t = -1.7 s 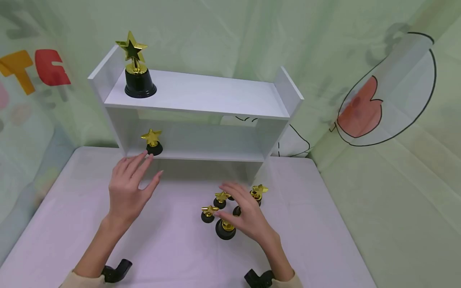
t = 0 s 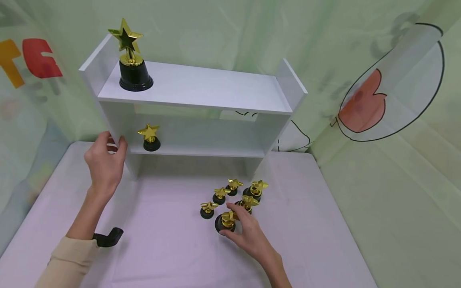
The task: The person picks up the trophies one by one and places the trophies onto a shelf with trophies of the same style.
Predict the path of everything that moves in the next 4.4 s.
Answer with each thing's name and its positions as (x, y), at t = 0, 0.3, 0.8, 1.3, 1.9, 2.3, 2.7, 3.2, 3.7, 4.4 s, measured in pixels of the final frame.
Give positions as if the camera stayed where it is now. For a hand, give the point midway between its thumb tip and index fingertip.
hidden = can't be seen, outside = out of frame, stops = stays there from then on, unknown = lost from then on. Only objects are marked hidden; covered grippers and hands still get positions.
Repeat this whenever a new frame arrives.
large gold star trophy: (227, 221) (227, 221) (228, 221) (228, 222) (231, 220) (231, 217) (227, 207) (222, 189) (218, 172) (210, 134)
right hand: (234, 218) (236, 219) (237, 221) (238, 222) (240, 222) (239, 220) (238, 211) (232, 196) (228, 180) (223, 145)

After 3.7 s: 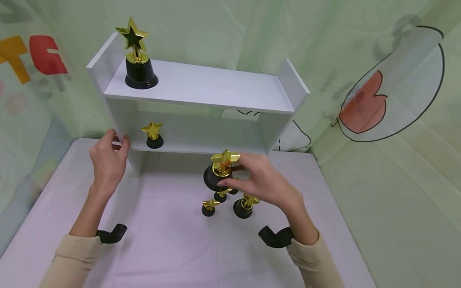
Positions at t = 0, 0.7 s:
large gold star trophy: (221, 170) (214, 132)
right hand: (231, 177) (227, 143)

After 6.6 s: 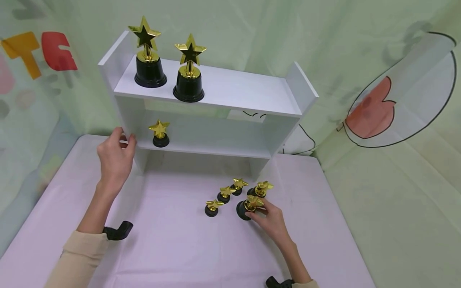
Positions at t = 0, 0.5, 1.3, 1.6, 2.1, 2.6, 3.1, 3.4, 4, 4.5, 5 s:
large gold star trophy: (249, 206) (250, 207) (255, 202) (256, 196) (257, 171) (258, 135) (250, 105) (243, 89) (233, 78) stops
right hand: (260, 207) (260, 208) (265, 207) (266, 201) (270, 179) (271, 145) (264, 115) (256, 98) (244, 85) (243, 87) (255, 87)

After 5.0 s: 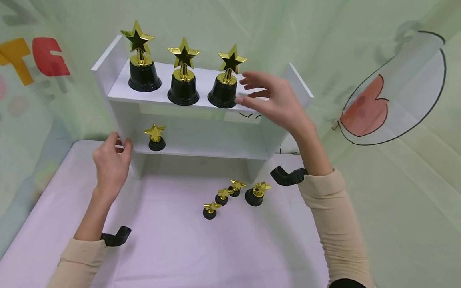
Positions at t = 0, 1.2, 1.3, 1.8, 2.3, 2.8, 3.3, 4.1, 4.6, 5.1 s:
large gold star trophy: (257, 193) (257, 193) (257, 193) (257, 193) (257, 193) (257, 193) (257, 194) (263, 193) (268, 190) (270, 186)
right hand: (250, 88) (273, 155) (273, 158) (273, 173) (273, 181) (271, 189) (268, 194) (273, 195) (278, 192) (280, 189)

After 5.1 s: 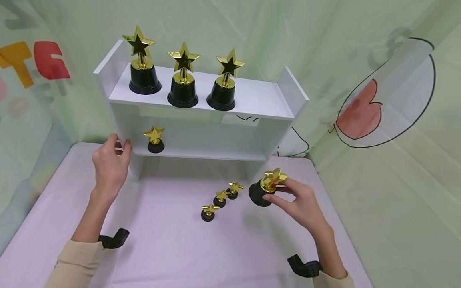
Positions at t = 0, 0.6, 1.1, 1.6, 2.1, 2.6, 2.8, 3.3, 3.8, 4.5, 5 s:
large gold star trophy: (267, 186) (269, 165) (280, 137) (283, 106) (270, 92) (265, 88) stops
right hand: (277, 190) (280, 171) (293, 143) (292, 111) (278, 96) (273, 90) (273, 92) (277, 97) (288, 112) (275, 158) (248, 188)

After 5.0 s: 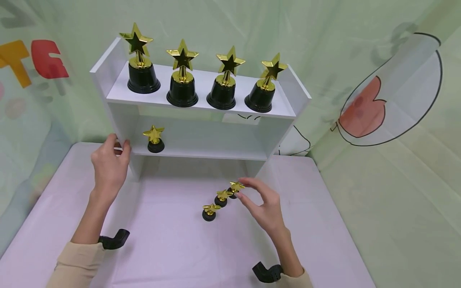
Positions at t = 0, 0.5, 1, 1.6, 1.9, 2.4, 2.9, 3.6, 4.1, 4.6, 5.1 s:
small gold star trophy: (210, 212) (210, 212) (209, 212) (210, 212) (209, 211) (207, 195) (200, 176) (188, 151) (180, 143) stops
right hand: (249, 188) (226, 208) (222, 210) (223, 208) (224, 206) (221, 191) (215, 171) (202, 145) (193, 138) (193, 136) (208, 143)

